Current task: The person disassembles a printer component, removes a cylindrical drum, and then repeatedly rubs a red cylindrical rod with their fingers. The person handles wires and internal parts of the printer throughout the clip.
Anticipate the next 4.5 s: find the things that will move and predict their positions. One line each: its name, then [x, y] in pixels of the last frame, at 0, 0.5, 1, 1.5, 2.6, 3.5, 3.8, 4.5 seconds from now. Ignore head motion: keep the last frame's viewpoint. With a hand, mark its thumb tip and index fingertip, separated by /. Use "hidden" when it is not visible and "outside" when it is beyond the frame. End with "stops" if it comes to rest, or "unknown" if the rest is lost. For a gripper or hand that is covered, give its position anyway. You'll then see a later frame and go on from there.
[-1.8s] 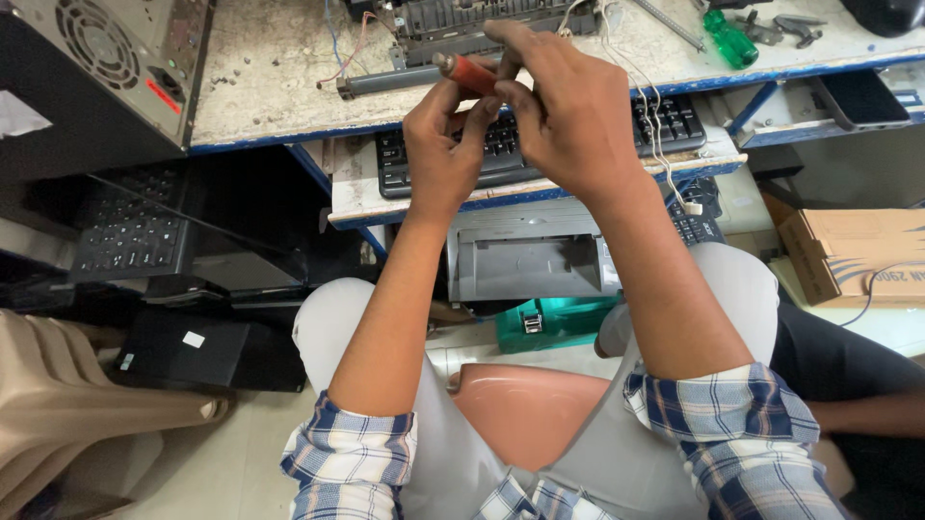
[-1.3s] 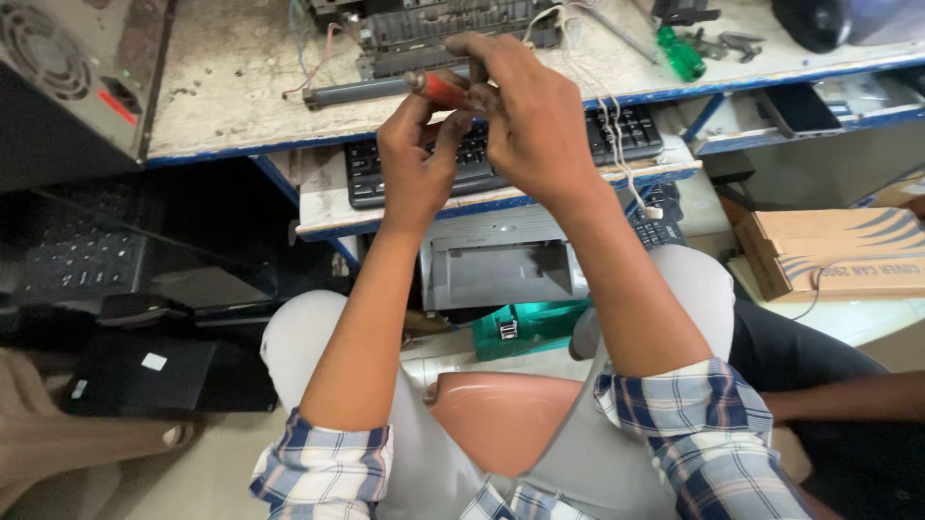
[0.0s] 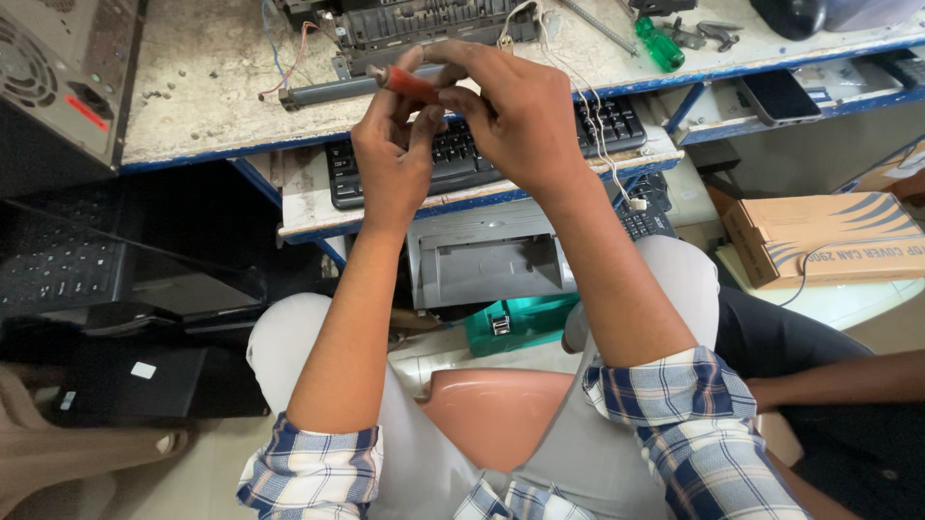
red cylindrical printer roller: [419, 88] [419, 98] [468, 112] [452, 100] [483, 62] [497, 78] [498, 79] [507, 76]
left hand: [436, 106]/[419, 52] [452, 109]/[435, 77] [427, 105]/[406, 73] [408, 105]/[373, 66] [453, 127]/[459, 105] [473, 141]/[477, 123] [479, 145]/[478, 131] [485, 148]/[475, 132]
right hand: [451, 90]/[434, 46] [451, 103]/[420, 45] [519, 96]/[498, 67] [460, 122]/[453, 86] [488, 56]/[473, 60] [513, 45]/[494, 72] [510, 50]/[490, 61] [528, 37]/[503, 51]

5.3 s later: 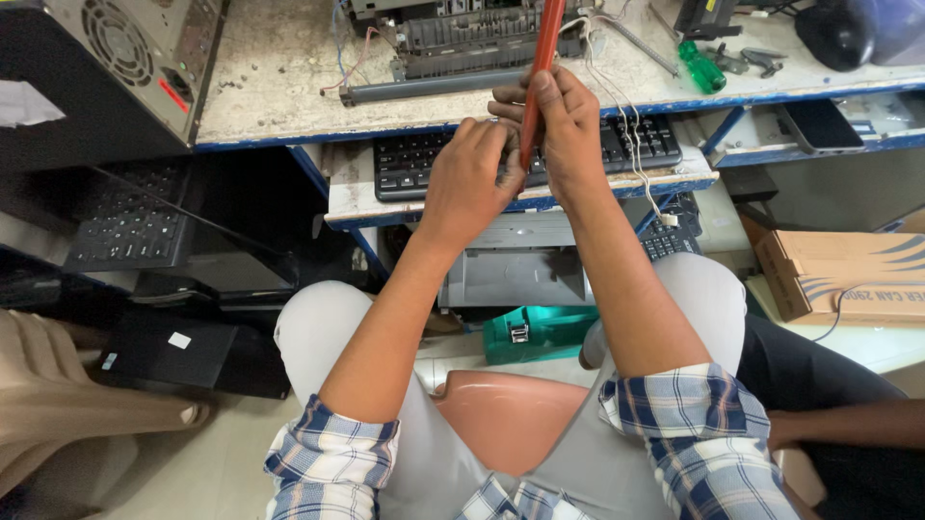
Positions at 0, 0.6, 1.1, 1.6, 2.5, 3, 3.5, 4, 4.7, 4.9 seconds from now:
red cylindrical printer roller: [542, 72] [555, 91] [544, 97] [536, 89] [557, 88] [540, 93] [585, 91] [558, 98] [540, 110] [561, 105]
left hand: [518, 160]/[511, 143] [530, 152]/[529, 128] [524, 156]/[521, 132] [507, 156]/[508, 146] [525, 149]/[522, 129] [507, 154]/[500, 145] [527, 157]/[523, 154] [537, 155]/[538, 134] [521, 170]/[524, 151] [524, 181]/[534, 165]
right hand: [545, 72]/[524, 81] [579, 60]/[546, 64] [555, 69]/[533, 75] [544, 71]/[522, 78] [571, 60]/[550, 70] [549, 72]/[531, 76] [615, 52]/[585, 61] [587, 57]/[550, 62] [552, 70]/[528, 80] [583, 62]/[555, 75]

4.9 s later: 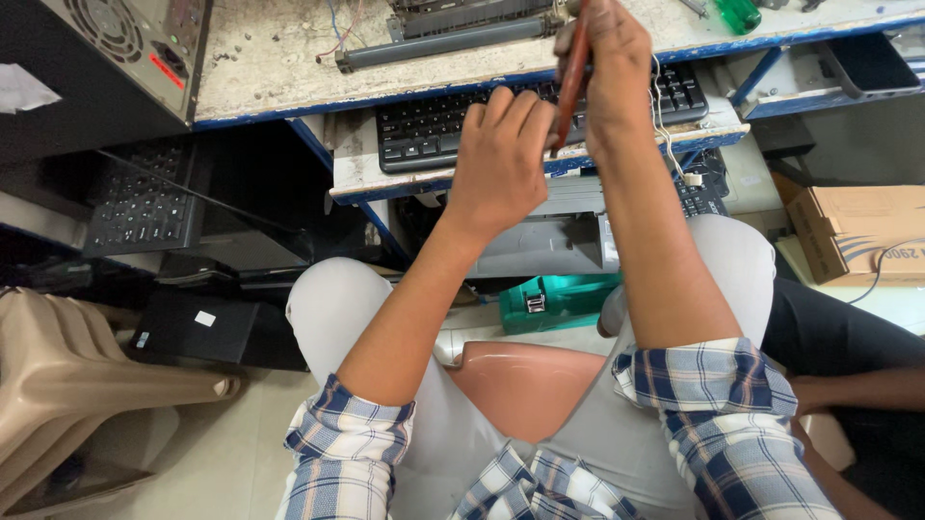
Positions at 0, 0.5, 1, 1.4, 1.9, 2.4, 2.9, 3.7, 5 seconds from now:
red cylindrical printer roller: [578, 55] [581, 41] [584, 31] [603, 20] [616, 10] [601, 14] [603, 25] [598, 24] [555, 41]
left hand: [537, 143]/[547, 125] [563, 115]/[548, 95] [551, 120]/[558, 99] [555, 131]/[570, 94] [558, 131]/[575, 111] [571, 114]/[570, 122] [553, 108]/[565, 114] [562, 145]/[562, 109] [537, 104]/[534, 96]
right hand: [603, 2]/[571, 20] outside/[579, 29] outside/[579, 28] outside/[597, 36] outside/[602, 26] outside/[590, 22] outside/[589, 23] outside/[583, 27] [557, 13]/[543, 26]

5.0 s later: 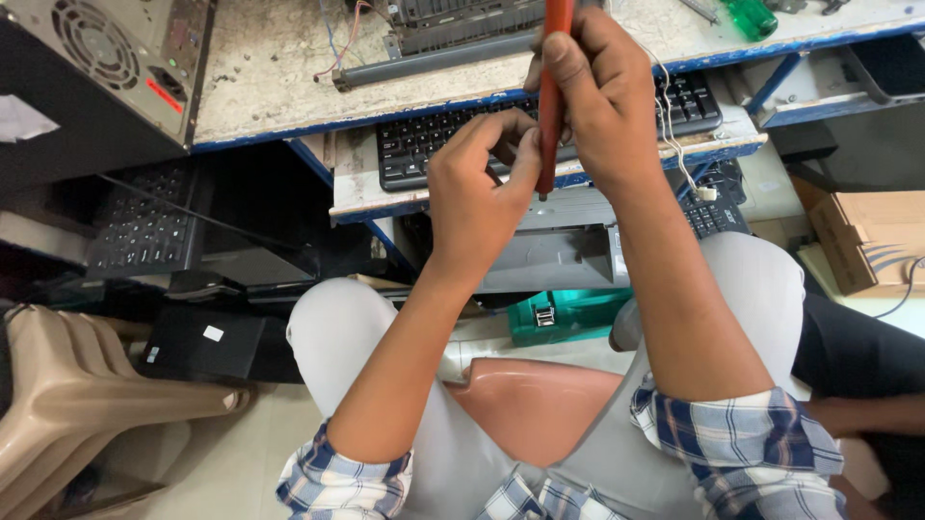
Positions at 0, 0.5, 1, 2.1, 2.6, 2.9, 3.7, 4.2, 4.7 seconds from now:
red cylindrical printer roller: [554, 69] [530, 86] [534, 82] [555, 63] [561, 50] [558, 47] [549, 42] [570, 55] [556, 69]
left hand: [536, 135]/[533, 127] [528, 147]/[507, 143] [521, 128]/[522, 131] [443, 102]/[452, 109] [516, 136]/[513, 126] [480, 119]/[476, 127] [533, 135]/[512, 109] [509, 133]/[504, 119] [468, 109]/[467, 113]
right hand: [555, 41]/[541, 53] [530, 56]/[515, 72] [552, 44]/[517, 69] [548, 53]/[530, 60] [544, 54]/[534, 53] [534, 65]/[529, 50] [541, 60]/[537, 22] [525, 84]/[545, 60] [522, 100]/[542, 52]

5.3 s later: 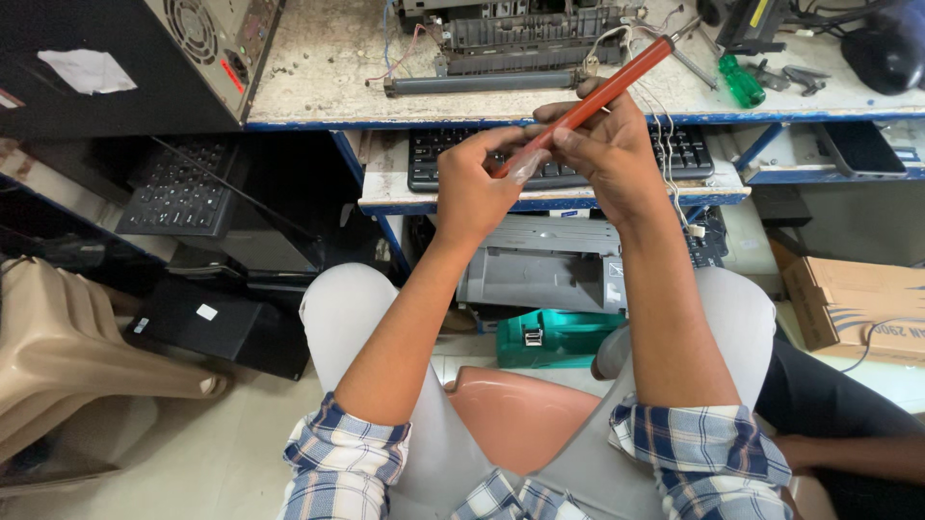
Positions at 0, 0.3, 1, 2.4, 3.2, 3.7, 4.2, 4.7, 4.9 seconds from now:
red cylindrical printer roller: [585, 108] [593, 112] [587, 118] [585, 129] hidden hidden hidden [586, 139] [587, 140]
scrap of clear plastic film: [525, 162] [520, 154] [520, 155] [519, 195] hidden hidden hidden hidden hidden
left hand: [544, 154]/[532, 127] [531, 146]/[532, 136] [532, 145]/[535, 143] [515, 194]/[526, 151] [707, 328]/[716, 304] [743, 329]/[741, 313] [738, 302]/[730, 300] [538, 158]/[543, 150] [526, 170]/[545, 141]
right hand: [562, 131]/[581, 86] [571, 109]/[576, 114] [571, 127]/[591, 77] [591, 109]/[608, 62] unknown

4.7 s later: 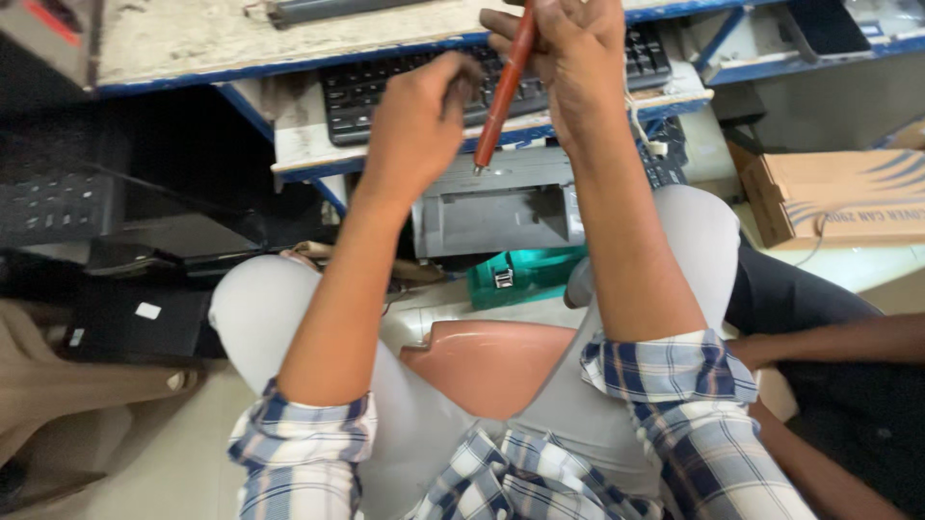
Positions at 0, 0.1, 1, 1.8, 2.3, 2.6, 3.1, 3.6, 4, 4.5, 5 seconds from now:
red cylindrical printer roller: [517, 55] [518, 55] [535, 47] [555, 39] [594, 16] [580, 20] [560, 45] [543, 59] [536, 68] [527, 71] [526, 68]
left hand: [463, 87]/[467, 76] [453, 103]/[468, 65] [487, 132]/[503, 131] [499, 148]/[504, 133] [523, 131]/[524, 99] [506, 131]/[528, 109] [530, 146]/[540, 130] [524, 155]/[538, 132] [528, 155]/[545, 142] [535, 158]/[540, 137] [528, 155]/[540, 144]
right hand: outside outside [544, 12]/outside outside outside outside [572, 1]/outside [552, 10]/outside [540, 19]/outside [527, 20]/outside [526, 19]/outside

